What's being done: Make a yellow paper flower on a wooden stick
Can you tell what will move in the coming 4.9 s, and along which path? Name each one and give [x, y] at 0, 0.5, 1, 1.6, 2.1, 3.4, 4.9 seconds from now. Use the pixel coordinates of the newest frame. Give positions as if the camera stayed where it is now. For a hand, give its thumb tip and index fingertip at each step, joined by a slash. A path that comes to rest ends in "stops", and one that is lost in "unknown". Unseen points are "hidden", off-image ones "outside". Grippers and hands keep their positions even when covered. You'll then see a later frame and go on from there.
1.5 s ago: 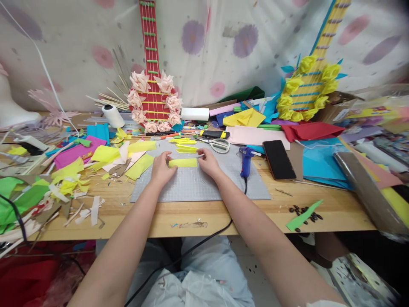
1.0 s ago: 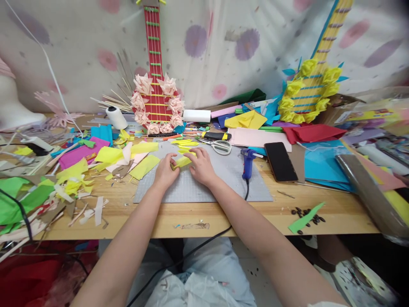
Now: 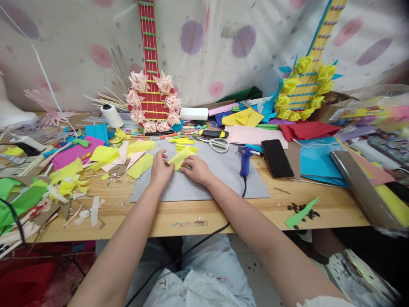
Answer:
left hand: [172, 165]/[167, 152] [173, 167]/[174, 163] [173, 167]/[174, 167] [172, 167]/[174, 167] [177, 166]/[178, 165] [178, 158]/[178, 152] [179, 167]/[180, 157]

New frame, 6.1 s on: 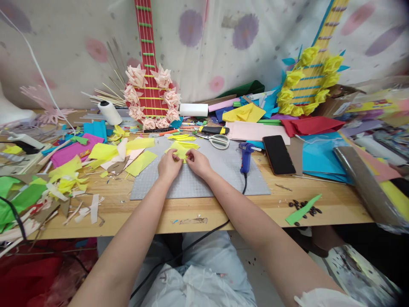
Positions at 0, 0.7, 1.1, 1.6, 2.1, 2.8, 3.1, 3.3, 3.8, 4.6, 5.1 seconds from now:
left hand: [182, 159]/[177, 151] [181, 159]/[175, 151] [181, 159]/[180, 156] [181, 159]/[181, 159] [179, 161]/[180, 159] [181, 161]/[180, 159] [181, 162]/[181, 159] [179, 163]/[182, 159] [181, 160]/[180, 152] [176, 160]/[179, 147] [178, 164]/[180, 165]

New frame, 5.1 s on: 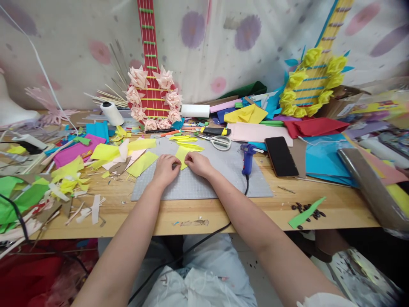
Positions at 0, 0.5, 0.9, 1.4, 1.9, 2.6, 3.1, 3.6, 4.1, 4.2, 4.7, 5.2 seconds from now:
yellow paper piece: [182, 157] [182, 156] [182, 156] [182, 154] [183, 156] [182, 156] [182, 155] [183, 158] [185, 157] [185, 158] [179, 148] [186, 159]
left hand: [180, 165]/[181, 166] [180, 165]/[181, 165] [180, 164]/[181, 164] [183, 166]/[182, 164] [184, 166]/[182, 164] [178, 168]/[183, 165] [184, 166]/[183, 163] [163, 158]/[168, 150] [186, 157]/[178, 144] [185, 159]/[180, 147] [180, 149]/[179, 144] [180, 148]/[177, 144]
right hand: [187, 162]/[186, 162] [186, 162]/[186, 163] [186, 162]/[186, 162] [186, 162]/[185, 160] [190, 161]/[187, 157] [187, 163]/[186, 159] [188, 163]/[185, 159] [201, 153]/[198, 151] [201, 153]/[201, 149] [201, 153]/[201, 149] [194, 148]/[198, 146] [193, 154]/[198, 150]

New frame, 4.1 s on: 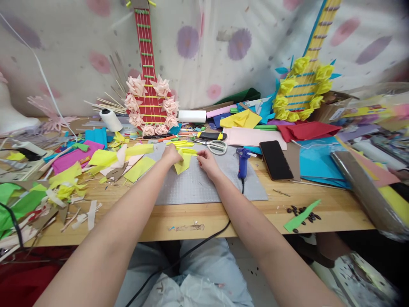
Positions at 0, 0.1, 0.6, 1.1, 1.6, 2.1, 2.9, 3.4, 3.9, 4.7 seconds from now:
yellow paper piece: [182, 162] [182, 163] [175, 154] [182, 164] [176, 158] [175, 161] [174, 163] [174, 162] [177, 162] [175, 165]
left hand: [183, 162]/[175, 149] [182, 163]/[177, 152] [176, 155]/[176, 149] [177, 154]/[173, 149] [172, 162]/[168, 155] [168, 165]/[164, 155] [173, 172]/[173, 172] [175, 169]/[173, 171] [176, 169]/[177, 168] [161, 170]/[171, 164]
right hand: [198, 157]/[197, 154] [197, 157]/[197, 154] [191, 153]/[194, 151] [189, 159]/[194, 155] [185, 166]/[182, 152] [185, 167]/[180, 168] [179, 168]/[181, 167] [180, 167]/[179, 164] [184, 164]/[182, 161] [187, 165]/[183, 162]

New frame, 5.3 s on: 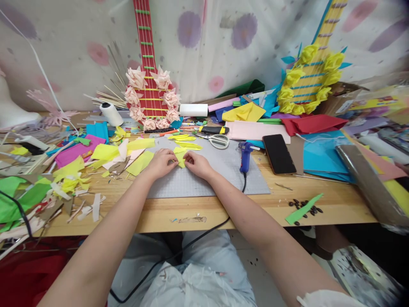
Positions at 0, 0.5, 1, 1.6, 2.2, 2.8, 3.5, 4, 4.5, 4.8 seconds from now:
left hand: [178, 163]/[178, 163] [178, 158]/[176, 161] [178, 160]/[176, 161] [178, 160]/[177, 161] [174, 160]/[180, 160] [173, 162]/[178, 161] [173, 163]/[178, 160] [168, 157]/[176, 142] [172, 157]/[176, 147] [174, 160]/[179, 150]

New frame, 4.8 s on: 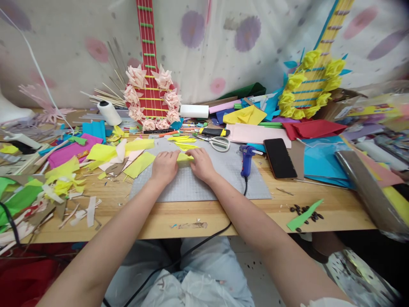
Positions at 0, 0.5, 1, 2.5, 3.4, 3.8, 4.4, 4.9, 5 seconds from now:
thin wooden stick: hidden hidden hidden hidden [192, 154] [199, 149] hidden hidden hidden
left hand: [175, 162]/[179, 152] [175, 164]/[175, 153] [176, 162]/[175, 153] [180, 162]/[178, 163] [179, 149]/[176, 145] [187, 157]/[188, 151] [183, 159]/[183, 151] [173, 163]/[179, 159] [175, 163]/[181, 159]
right hand: [194, 162]/[185, 155] [193, 162]/[190, 158] [191, 161]/[190, 156] [190, 161]/[190, 159] [197, 159]/[194, 155] [202, 154]/[202, 150] [191, 161]/[187, 155] [193, 160]/[190, 161] [193, 161]/[190, 160]

